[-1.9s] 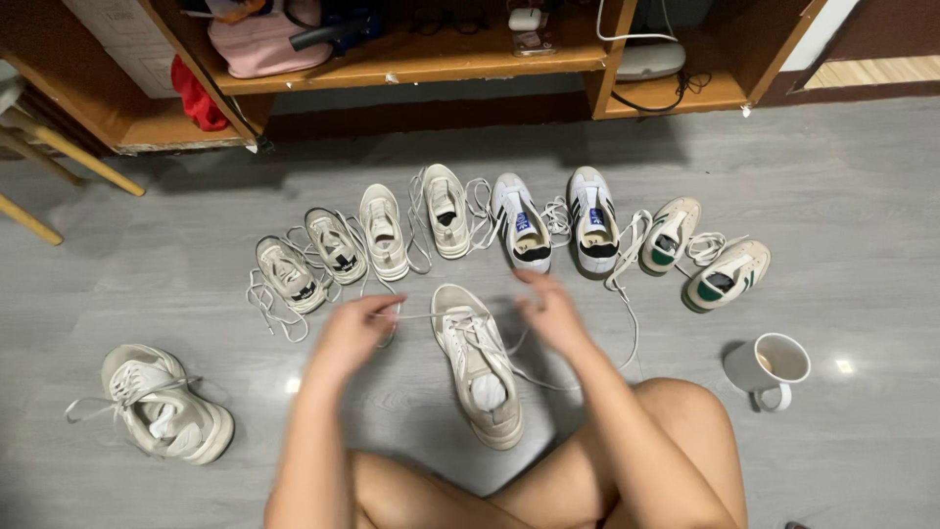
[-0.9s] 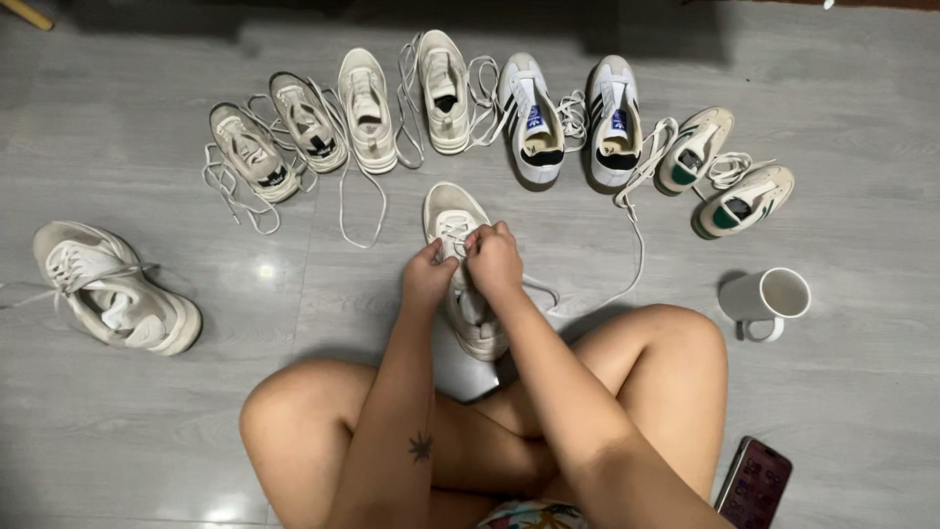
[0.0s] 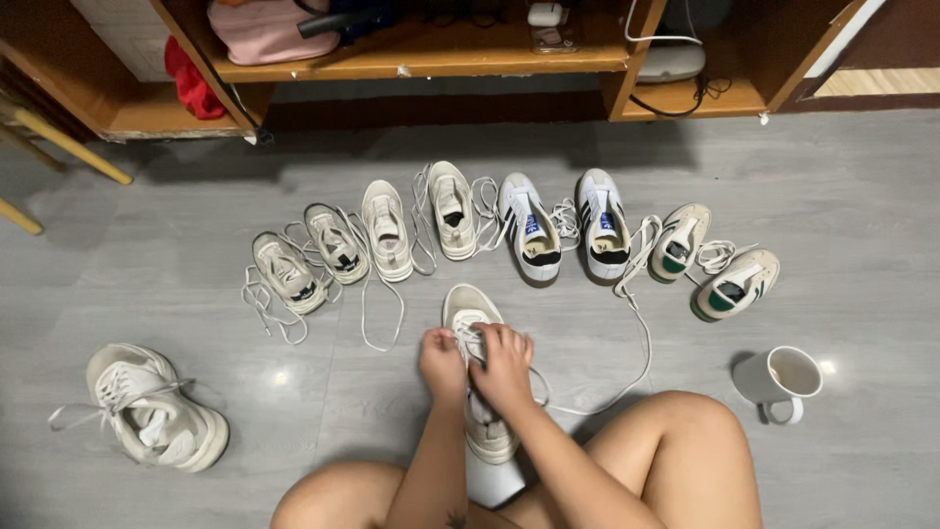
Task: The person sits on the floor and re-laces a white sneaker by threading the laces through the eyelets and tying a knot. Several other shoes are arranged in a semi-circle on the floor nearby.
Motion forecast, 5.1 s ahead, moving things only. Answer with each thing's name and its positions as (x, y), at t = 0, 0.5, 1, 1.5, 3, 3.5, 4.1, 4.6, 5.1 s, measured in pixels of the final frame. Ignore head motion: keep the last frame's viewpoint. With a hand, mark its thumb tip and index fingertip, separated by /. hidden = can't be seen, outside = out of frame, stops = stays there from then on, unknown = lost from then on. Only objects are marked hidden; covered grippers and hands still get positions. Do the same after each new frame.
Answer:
white sneaker: (479, 372) (480, 367) (478, 375) (482, 386) (504, 395) (504, 395) (486, 371) stops
white shoelace: (468, 336) (459, 335) (465, 345) (468, 348) (493, 351) (508, 330) (478, 342) (474, 344) (474, 329)
left hand: (445, 332)/(448, 335) (140, 349)/(144, 355) (391, 357)/(397, 334) (449, 327)/(442, 346) (277, 305)/(266, 284) (524, 299)/(522, 293) (482, 354)/(479, 352) (489, 353)/(486, 354) (487, 345)/(467, 318)
right hand: (472, 362)/(476, 331) (491, 360)/(527, 314) (494, 353)/(493, 335) (477, 353)/(479, 354) (649, 284)/(628, 270) (542, 291)/(532, 290) (495, 369)/(507, 341) (508, 357)/(506, 344) (520, 321)/(512, 327)

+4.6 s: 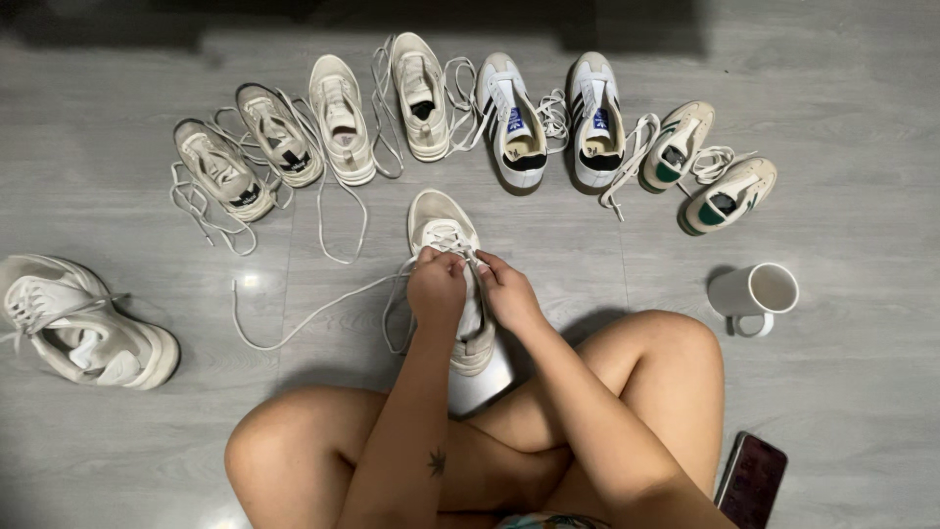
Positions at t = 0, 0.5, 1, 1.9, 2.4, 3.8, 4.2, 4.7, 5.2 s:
white sneaker: (452, 281) (455, 274) (456, 282) (459, 287) (473, 298) (451, 290) (453, 295) (459, 294) (469, 299)
white shoelace: (445, 254) (446, 237) (479, 246) (443, 252) (463, 227) (441, 258) (442, 256) (448, 253) (448, 251)
left hand: (461, 264)/(458, 264) (459, 256)/(437, 226) (449, 270)/(407, 240) (382, 241)/(376, 260) (379, 209)/(378, 231) (443, 285)/(427, 267) (438, 288)/(426, 262) (433, 268)/(431, 263) (315, 226)/(324, 218)
right hand: (481, 268)/(480, 254) (496, 229)/(488, 235) (753, 176)/(757, 165) (464, 251)/(469, 234) (515, 184)/(507, 183) (451, 267)/(454, 268) (442, 273)/(445, 271) (448, 270)/(449, 267) (468, 288)/(485, 234)

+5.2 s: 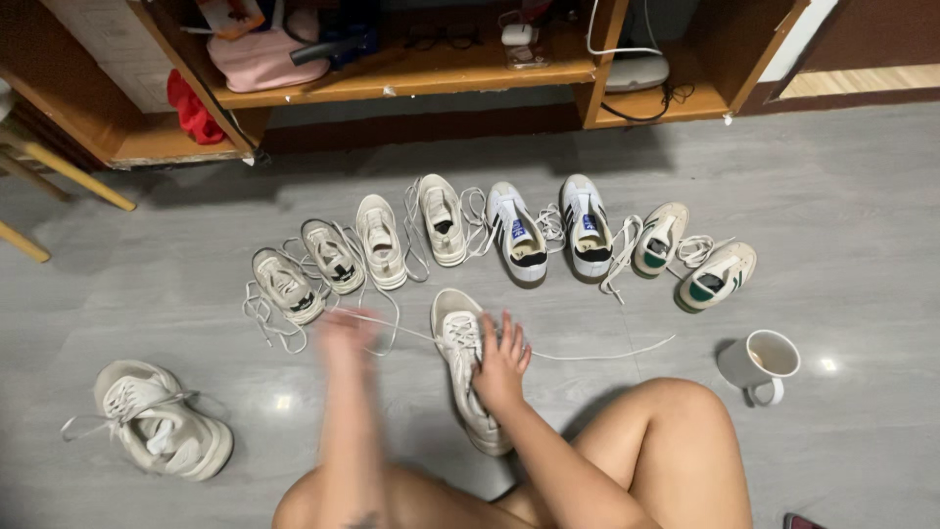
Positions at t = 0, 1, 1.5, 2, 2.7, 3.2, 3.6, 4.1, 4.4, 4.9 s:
left hand: (344, 321)/(352, 315) (443, 356)/(436, 356) (459, 293)/(457, 296) (457, 354)/(439, 341) (421, 317)/(423, 315) (419, 198)/(416, 186) (473, 351)/(446, 339) (353, 341)/(362, 345) (246, 348)/(235, 353) (448, 310)/(449, 323)
right hand: (475, 369)/(486, 318) (492, 344)/(495, 343) (440, 359)/(434, 356) (514, 329)/(512, 328) (501, 320)/(498, 307) (417, 373)/(408, 361) (504, 310)/(513, 311) (548, 307)/(553, 306) (563, 279)/(552, 276) (481, 312)/(479, 306)

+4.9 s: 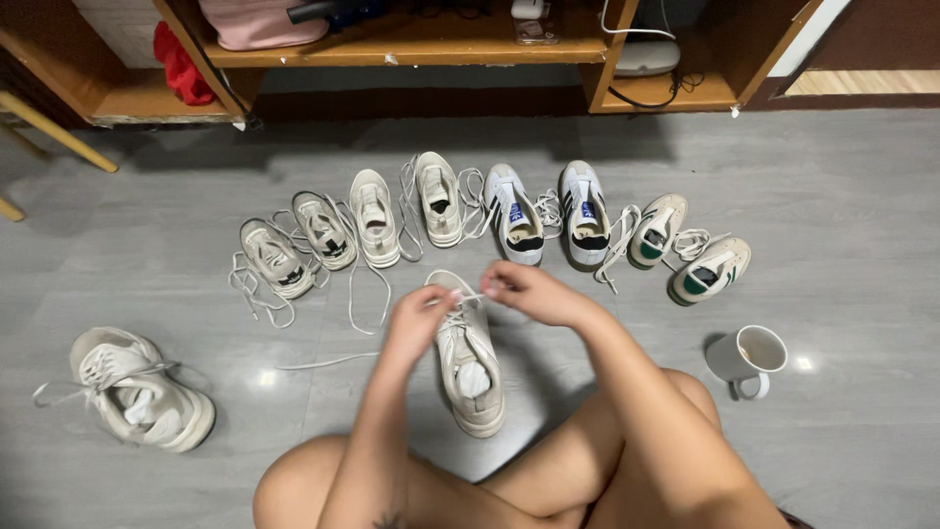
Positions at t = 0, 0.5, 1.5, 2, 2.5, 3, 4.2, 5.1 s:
white shoelace: (458, 310) (452, 309) (457, 315) (457, 313) (464, 317) (475, 326) (467, 315) (474, 312)
left hand: (453, 289)/(453, 302) (408, 289)/(403, 291) (467, 332)/(466, 334) (470, 329)/(468, 331) (472, 336)/(447, 306) (449, 342)/(419, 300) (453, 281)/(445, 292) (470, 304)/(455, 279)
right hand: (488, 292)/(485, 285) (526, 275)/(519, 273) (491, 329)/(487, 319) (488, 330)/(486, 320) (500, 313)/(496, 316) (792, 233)/(780, 233) (461, 312)/(461, 282) (498, 293)/(496, 285)

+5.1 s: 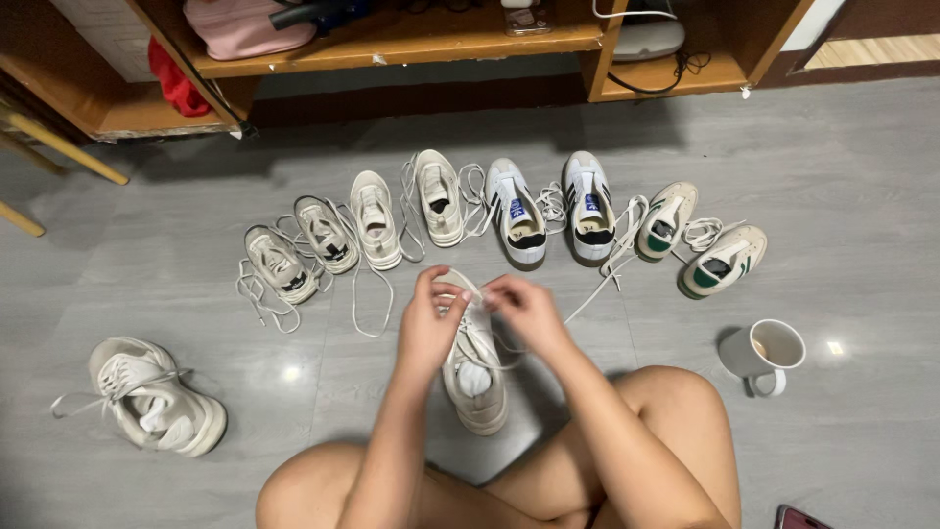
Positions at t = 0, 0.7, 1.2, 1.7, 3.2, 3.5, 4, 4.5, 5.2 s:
white sneaker: (470, 357) (464, 338) (466, 337) (465, 336) (455, 341) (452, 333) (445, 343) (452, 349) (452, 349)
white shoelace: (466, 313) (455, 314) (457, 311) (456, 311) (459, 313) (439, 309) (445, 317) (440, 318) (455, 315)
left hand: (461, 305)/(446, 280) (444, 341)/(440, 331) (443, 342)/(441, 330) (450, 342)/(443, 328) (383, 287)/(400, 293) (146, 231)/(160, 238) (411, 329)/(411, 311) (425, 314)/(424, 328) (449, 362)/(433, 369)
right hand: (490, 293)/(488, 285) (469, 327)/(473, 325) (459, 329)/(462, 330) (461, 324)/(463, 324) (460, 350)/(475, 305) (463, 344)/(492, 293) (461, 338)/(468, 321) (458, 329)/(457, 329) (513, 315)/(524, 320)

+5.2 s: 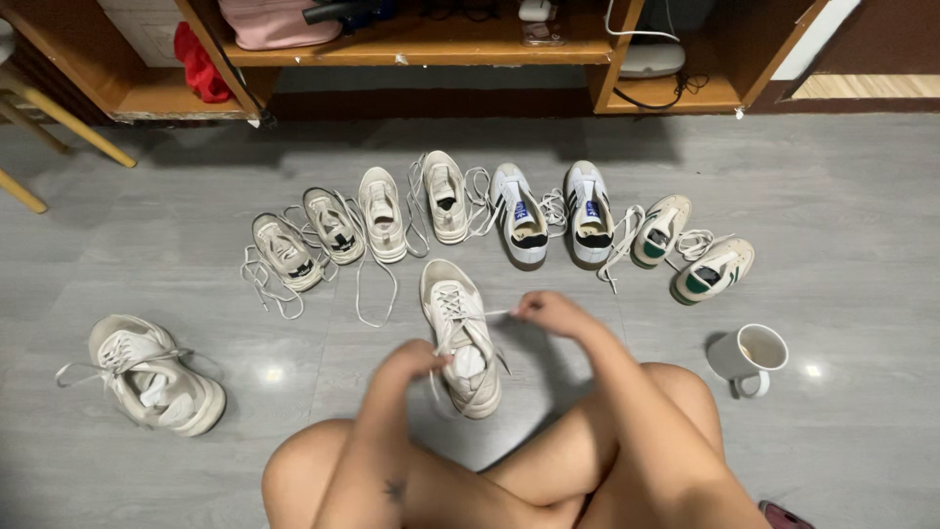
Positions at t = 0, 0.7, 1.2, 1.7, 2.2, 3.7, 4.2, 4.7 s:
white shoelace: (457, 312) (457, 312) (474, 290) (447, 299) (451, 312) (450, 307) (454, 306) (469, 312)
left hand: (448, 358)/(432, 365) (195, 312)/(180, 328) (477, 247)/(491, 250) (378, 268)/(386, 265) (461, 322)/(459, 316) (466, 326)/(466, 329) (465, 334)/(465, 334) (470, 341)/(445, 306)
right hand: (514, 313)/(525, 318) (667, 251)/(655, 247) (475, 264)/(474, 254) (486, 277)/(481, 269) (473, 330)/(477, 320) (481, 329)/(478, 319) (479, 337)/(477, 322) (514, 297)/(512, 301)

